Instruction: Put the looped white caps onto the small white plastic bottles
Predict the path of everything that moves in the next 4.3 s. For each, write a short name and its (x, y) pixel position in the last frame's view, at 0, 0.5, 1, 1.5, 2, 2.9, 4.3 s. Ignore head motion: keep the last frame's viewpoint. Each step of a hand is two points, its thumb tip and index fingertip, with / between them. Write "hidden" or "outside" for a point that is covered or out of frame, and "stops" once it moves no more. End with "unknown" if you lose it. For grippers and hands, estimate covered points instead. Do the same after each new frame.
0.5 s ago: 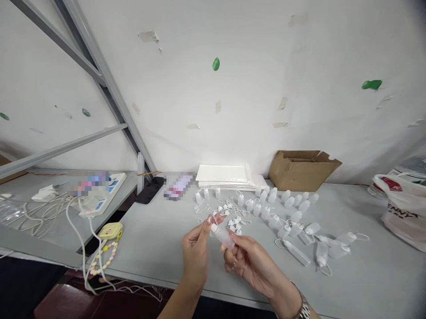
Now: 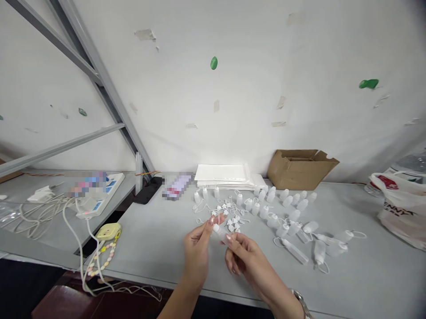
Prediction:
right hand: (228, 231)/(226, 249) (223, 242)/(222, 238) (228, 247)/(223, 233) (227, 248)/(222, 234) (225, 250)/(222, 237) (224, 236)/(225, 245) (234, 230)/(231, 247)

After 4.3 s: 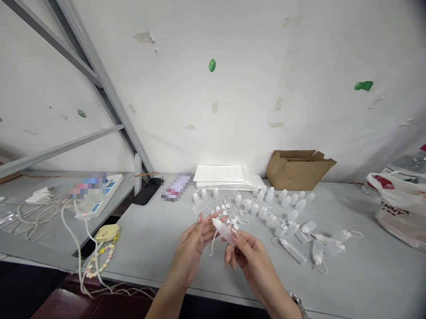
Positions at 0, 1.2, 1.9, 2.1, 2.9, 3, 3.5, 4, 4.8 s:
small white plastic bottle: (226, 233) (227, 243) (219, 238) (221, 233) (219, 236) (220, 235) (220, 242) (222, 242) (227, 245)
looped white cap: (216, 222) (216, 233) (211, 229) (213, 224) (213, 227) (213, 226) (211, 230) (212, 231) (215, 235)
left hand: (206, 217)/(219, 216) (214, 226)/(217, 227) (210, 219)/(214, 221) (210, 217)/(216, 218) (212, 218)/(218, 219) (211, 216)/(217, 218) (198, 208)/(209, 206) (205, 214)/(216, 218) (212, 223)/(224, 229)
right hand: (231, 230)/(229, 247) (229, 253)/(226, 244) (223, 233)/(218, 251) (221, 235)/(218, 245) (220, 234)/(214, 243) (219, 236)/(214, 239) (224, 238)/(215, 255) (223, 242)/(218, 253) (225, 248)/(223, 255)

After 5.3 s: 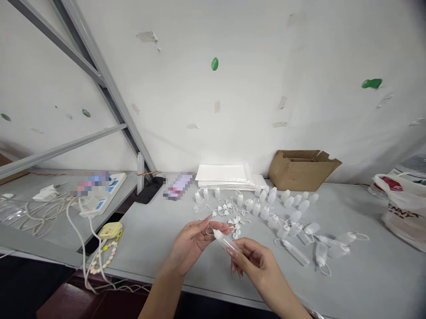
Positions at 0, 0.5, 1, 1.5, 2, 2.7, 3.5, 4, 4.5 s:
small white plastic bottle: (229, 245) (229, 247) (226, 243) (225, 241) (244, 257) (254, 228) (265, 227) (262, 224) (262, 224)
looped white cap: (218, 234) (217, 235) (216, 231) (216, 229) (244, 249) (253, 221) stops
small white plastic bottle: hidden hidden hidden hidden (278, 191) (278, 191) (278, 191) (276, 196) (269, 211)
left hand: (210, 217)/(224, 226) (212, 220)/(225, 229) (212, 218)/(224, 224) (213, 215)/(220, 221) (229, 232)/(229, 222) (215, 234)/(213, 228) (217, 236)/(217, 228) (211, 234)/(210, 226) (210, 234)/(209, 227)
right hand: (229, 247)/(226, 255) (227, 249)/(225, 256) (226, 245)/(223, 254) (225, 243)/(221, 252) (239, 262)/(245, 272) (251, 228)/(252, 233) (272, 232)/(270, 227) (274, 195)/(274, 190) unknown

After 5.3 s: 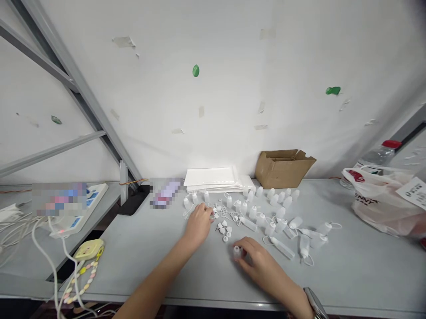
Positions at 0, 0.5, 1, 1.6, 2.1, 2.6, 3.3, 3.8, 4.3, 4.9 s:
small white plastic bottle: (238, 253) (242, 239) (226, 237) (224, 236) (218, 237) (210, 238) (209, 242) (212, 240) (215, 239) (234, 231)
looped white cap: (212, 215) (209, 213) (218, 228) (218, 229) (216, 229) (213, 228) (210, 231) (213, 230) (213, 231) (214, 225)
left hand: (210, 218)/(214, 216) (207, 210)/(210, 211) (217, 220)/(223, 223) (217, 222)/(222, 223) (217, 224)/(224, 223) (215, 223)/(224, 230) (209, 223)/(220, 229) (212, 224)/(222, 236) (210, 223)/(221, 222) (201, 214)/(208, 216)
right hand: (241, 258)/(233, 252) (237, 244)/(234, 245) (221, 242)/(221, 243) (224, 241)/(221, 231) (223, 246)/(218, 234) (222, 236)/(220, 255) (221, 236)/(213, 252) (220, 236)/(216, 252) (227, 234)/(218, 249) (242, 229)/(232, 239)

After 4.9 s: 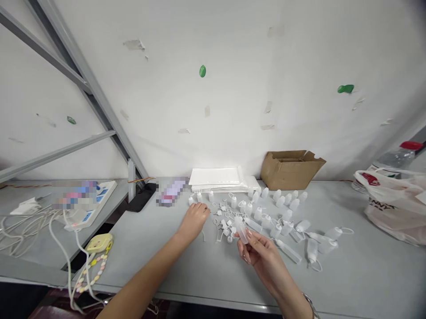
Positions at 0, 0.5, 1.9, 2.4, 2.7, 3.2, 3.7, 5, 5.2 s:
small white plastic bottle: (241, 230) (226, 247) (228, 247) (226, 245) (225, 243) (225, 241) (223, 240) stops
looped white cap: (203, 217) (218, 233) (215, 236) (211, 236) (212, 233) stops
left hand: (205, 213)/(212, 216) (216, 225)/(218, 226) (215, 233)/(214, 235) (211, 234)/(211, 235) (212, 231)/(213, 233) (212, 229)/(214, 230) stops
right hand: (247, 229)/(237, 240) (231, 240)/(219, 258) (227, 250)/(227, 250) (225, 246)/(225, 253) (225, 243)/(224, 250) (225, 243)/(223, 244) (227, 251)/(222, 241) (226, 234)/(218, 258) (220, 245)/(219, 249)

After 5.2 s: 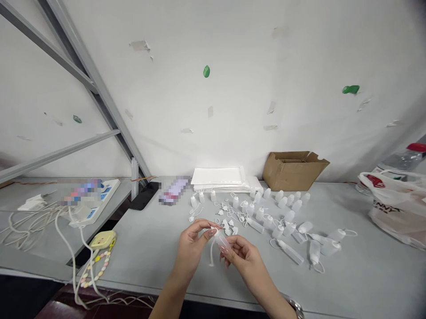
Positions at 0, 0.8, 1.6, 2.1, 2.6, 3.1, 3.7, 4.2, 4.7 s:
small white plastic bottle: (222, 241) (238, 226) (226, 246) (226, 247) (224, 246) (228, 242) (263, 240) (351, 264) (337, 251)
looped white cap: (215, 231) (229, 215) (214, 240) (215, 240) (214, 239) (218, 233) (262, 233) (352, 259) (338, 244)
left hand: (215, 228)/(217, 229) (206, 223)/(218, 214) (206, 224)/(215, 218) (206, 224)/(215, 216) (210, 223)/(217, 216) (212, 221)/(222, 222) (217, 220)/(219, 213) (209, 223)/(209, 216) (206, 229)/(207, 227)
right hand: (223, 244)/(221, 248) (237, 232)/(240, 227) (229, 255)/(228, 247) (230, 254)/(228, 247) (228, 253)/(227, 248) (230, 248)/(229, 247) (262, 245)/(264, 248) (337, 259)/(353, 280) (346, 257)/(354, 249)

